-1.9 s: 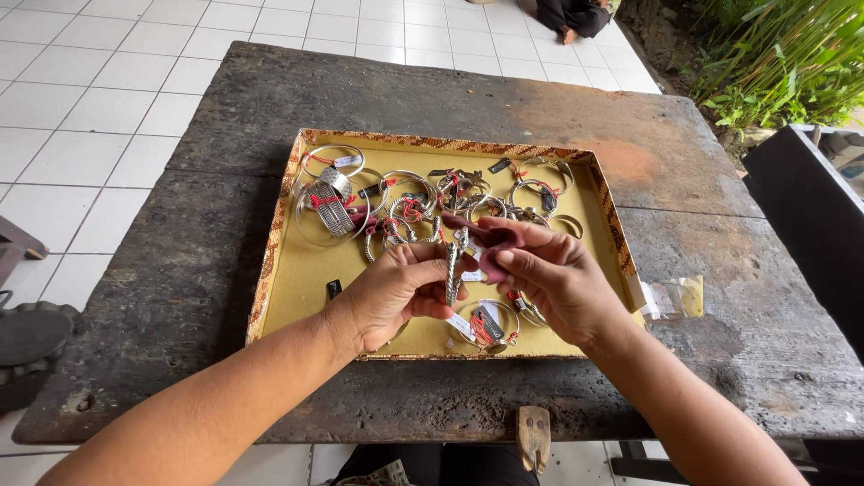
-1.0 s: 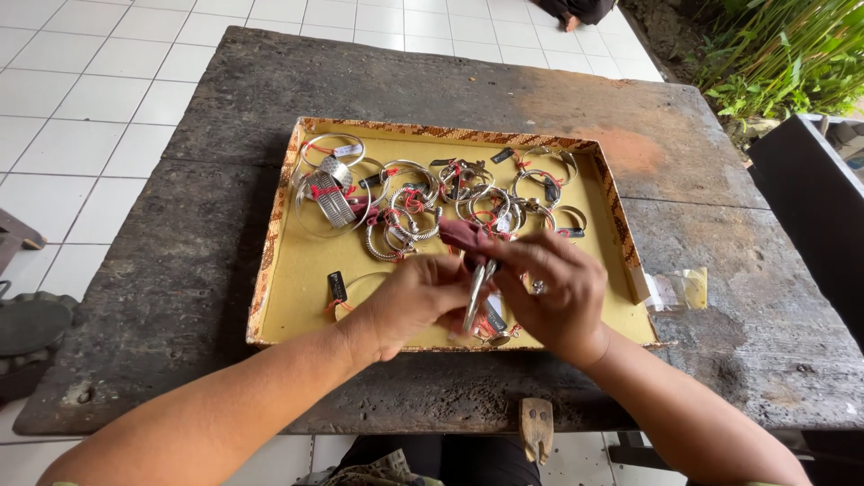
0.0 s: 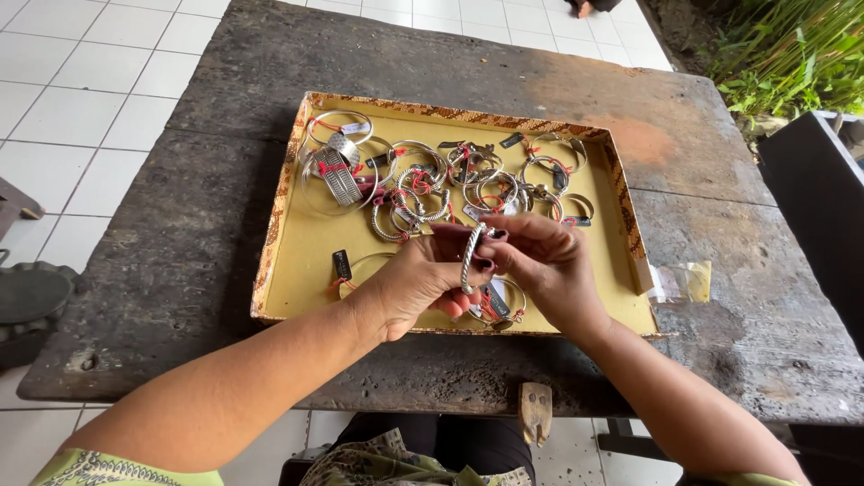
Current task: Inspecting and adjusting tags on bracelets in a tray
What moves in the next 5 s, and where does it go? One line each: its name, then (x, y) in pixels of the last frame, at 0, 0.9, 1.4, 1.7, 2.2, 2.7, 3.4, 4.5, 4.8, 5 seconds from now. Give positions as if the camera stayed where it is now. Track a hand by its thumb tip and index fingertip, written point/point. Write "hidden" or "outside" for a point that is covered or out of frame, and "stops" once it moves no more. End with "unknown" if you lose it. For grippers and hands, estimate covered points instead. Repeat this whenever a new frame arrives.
twisted silver bracelet: (473, 257) (500, 258) (512, 252) (510, 247) (482, 264) (483, 255) (476, 257) (493, 239) (487, 223) (490, 228)
maroon polishing cloth: (462, 236) (472, 238) (484, 233) (487, 224) (463, 235) (472, 238) (467, 240) (507, 215) (497, 220) (492, 235)
left hand: (496, 273)/(489, 268) (502, 275)/(493, 281) (500, 271)/(496, 276) (490, 256)/(489, 260) (499, 278)/(491, 289) (496, 267)/(488, 272) (502, 273)/(495, 278) (474, 218)/(469, 228) (471, 219)/(470, 231) (473, 226)/(474, 238)
right hand: (482, 250)/(480, 224) (503, 236)/(491, 248) (489, 242)/(489, 253) (498, 235)/(495, 225) (484, 260)/(504, 252) (478, 253)/(496, 253) (488, 246)/(510, 244) (533, 205)/(536, 206) (506, 230)/(512, 222) (498, 236)/(503, 227)

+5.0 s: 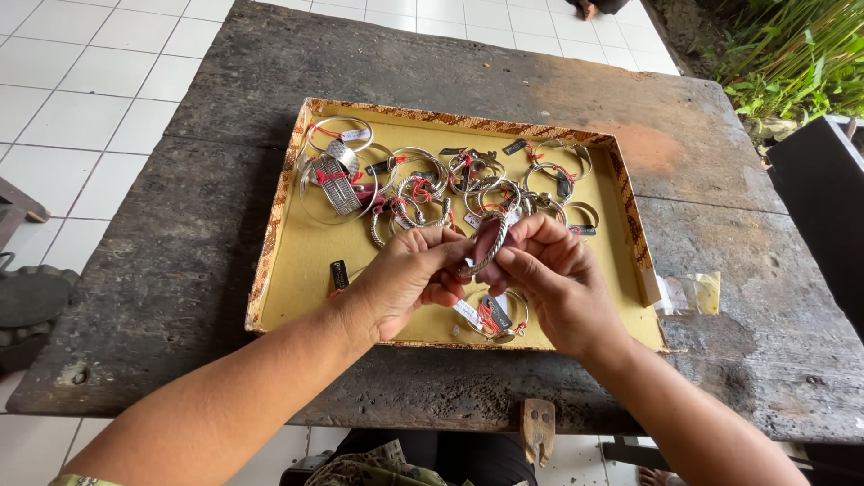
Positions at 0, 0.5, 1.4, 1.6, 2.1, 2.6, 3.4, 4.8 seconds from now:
twisted silver bracelet: (490, 243) (477, 232) (496, 236) (517, 252) (537, 287) (520, 265) (514, 269) (502, 296)
maroon polishing cloth: (491, 251) (486, 260) (512, 241) (514, 237) (533, 252) (496, 243) (494, 247) (500, 270)
left hand: (473, 241)/(474, 252) (464, 224)/(466, 237) (500, 267)/(507, 274) (506, 290)/(491, 289) (514, 279)/(523, 285) (499, 263)/(495, 265) (501, 270)/(494, 264) (508, 292)/(504, 293)
right hand: (498, 252)/(503, 243) (511, 264)/(506, 258) (520, 243)/(507, 252) (517, 238)/(506, 243) (537, 238)/(526, 225) (493, 245)/(486, 235) (490, 247)/(488, 245) (520, 254)/(513, 247)

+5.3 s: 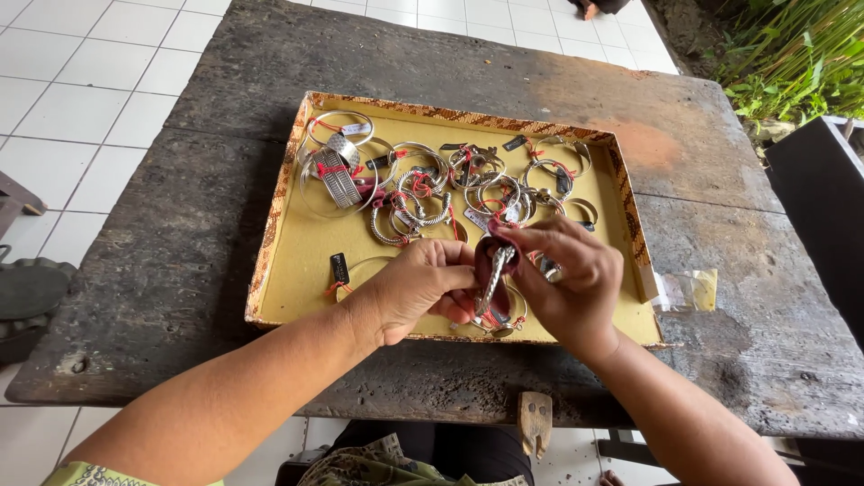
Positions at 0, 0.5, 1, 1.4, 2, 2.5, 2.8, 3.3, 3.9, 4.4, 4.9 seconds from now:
twisted silver bracelet: (493, 279) (501, 275) (479, 246) (480, 240) (488, 254) (497, 244) (495, 265) (500, 249) (507, 250) (499, 260) (510, 252)
maroon polishing cloth: (494, 257) (490, 253) (524, 217) (499, 245) (496, 219) (492, 234) (499, 213) (493, 225) (495, 240) (507, 218) (515, 245)
left hand: (494, 280)/(492, 281) (494, 259)/(490, 262) (466, 223)/(458, 222) (479, 241)/(476, 237) (497, 267)/(493, 275) (496, 260)/(486, 277) (511, 276)/(497, 294) (508, 263)/(500, 282) (504, 273)/(490, 283) (503, 273)/(497, 288) (504, 274)/(499, 285)
right hand: (501, 246)/(501, 237) (490, 252)/(488, 244) (534, 213)/(523, 213) (499, 238)/(493, 213) (502, 254)/(482, 244) (493, 236)/(483, 219) (503, 249)/(488, 237) (508, 227)/(500, 211) (496, 234)/(487, 226) (510, 249)/(497, 238) (507, 243)/(498, 234)

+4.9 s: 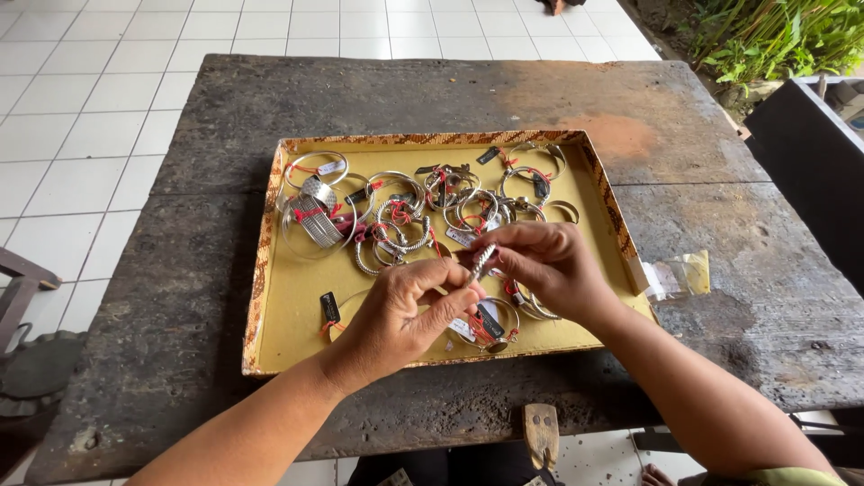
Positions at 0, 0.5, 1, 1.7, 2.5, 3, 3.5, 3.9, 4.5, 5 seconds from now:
twisted silver bracelet: (481, 266) (467, 261) (461, 248) (491, 271) (460, 251) (451, 245) (480, 269) (480, 265) (456, 248) (474, 261)
maroon polishing cloth: (490, 257) (483, 254) (470, 236) (479, 258) (492, 246) (474, 242) (470, 255) (470, 252) (482, 206) (478, 247)
left hand: (477, 289)/(476, 299) (460, 267)/(464, 280) (455, 259)/(459, 270) (489, 311)/(482, 308) (451, 264)/(459, 266) (447, 253)/(457, 252) (486, 297)/(488, 296) (479, 290)/(480, 291) (447, 257)/(460, 261) (476, 286)/(481, 298)
right hand: (481, 256)/(473, 248) (481, 261)/(474, 254) (492, 243)/(479, 218) (485, 259)/(473, 243) (488, 228)/(478, 227) (480, 250)/(475, 246) (469, 265)/(464, 237) (466, 257)/(462, 242) (507, 217)/(504, 214) (468, 260)/(464, 234)

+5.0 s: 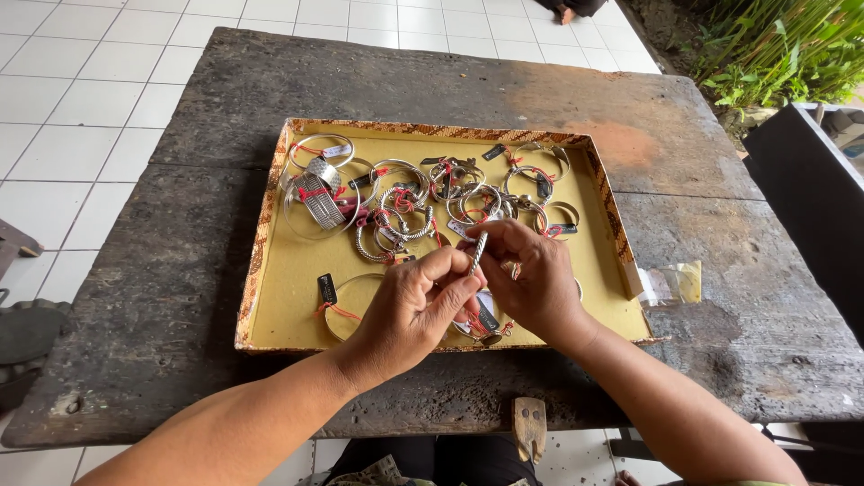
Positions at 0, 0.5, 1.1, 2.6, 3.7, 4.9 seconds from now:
twisted silver bracelet: (478, 254) (461, 248) (473, 255) (468, 267) (473, 262) (477, 256)
maroon polishing cloth: (481, 242) (493, 209) (481, 242) (466, 227) stops
left hand: (479, 278)/(482, 291) (448, 243)/(461, 254) (467, 262)/(476, 276) (476, 271)/(477, 294) (473, 267)/(481, 289) (474, 263)/(476, 288)
right hand: (470, 254)/(469, 228) (511, 214)/(512, 211) (475, 243)/(472, 219) (487, 251)/(478, 243) (487, 241)/(479, 236) (488, 239)/(483, 227)

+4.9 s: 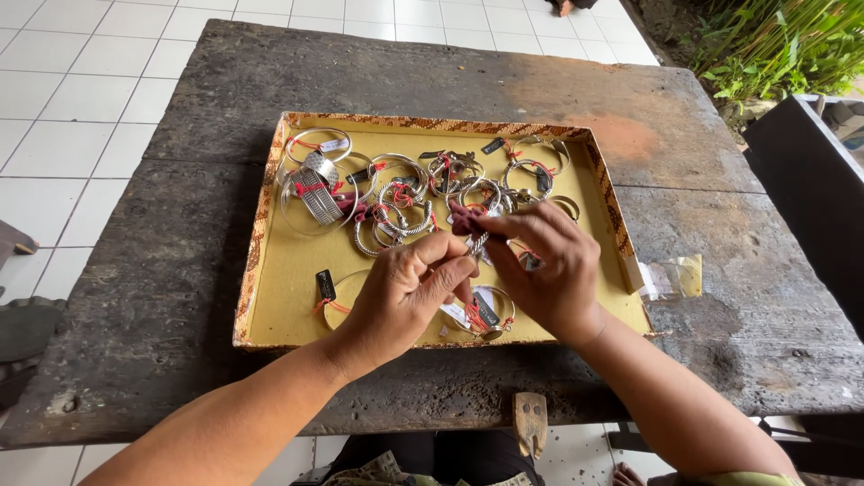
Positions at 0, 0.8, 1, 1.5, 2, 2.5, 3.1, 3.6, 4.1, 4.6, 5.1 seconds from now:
twisted silver bracelet: (477, 251) (474, 245) (450, 239) (465, 253) (466, 287) (447, 230) (467, 248) (448, 210) (475, 224) (475, 232) (469, 230)
maroon polishing cloth: (467, 220) (486, 229) (480, 230) (480, 251) (477, 292) (493, 215) (475, 239) (510, 191) (484, 220) (483, 231) (483, 231)
left hand: (473, 258)/(476, 283) (460, 253)/(468, 245) (430, 224)/(441, 224) (444, 231)/(461, 241) (468, 269)/(474, 286) (431, 213)/(444, 229) (454, 243)/(456, 260) (424, 202)/(438, 218) (461, 248)/(464, 238) (460, 250)/(465, 231) (456, 244)/(458, 226)
right hand: (488, 234)/(483, 221) (482, 232)/(479, 222) (491, 220)/(482, 216) (498, 237)/(492, 238) (485, 270)/(485, 276) (507, 204)/(499, 211) (477, 236)/(481, 232) (536, 178)/(513, 185) (490, 227)/(497, 216) (492, 236)/(499, 222) (496, 231)/(496, 226)

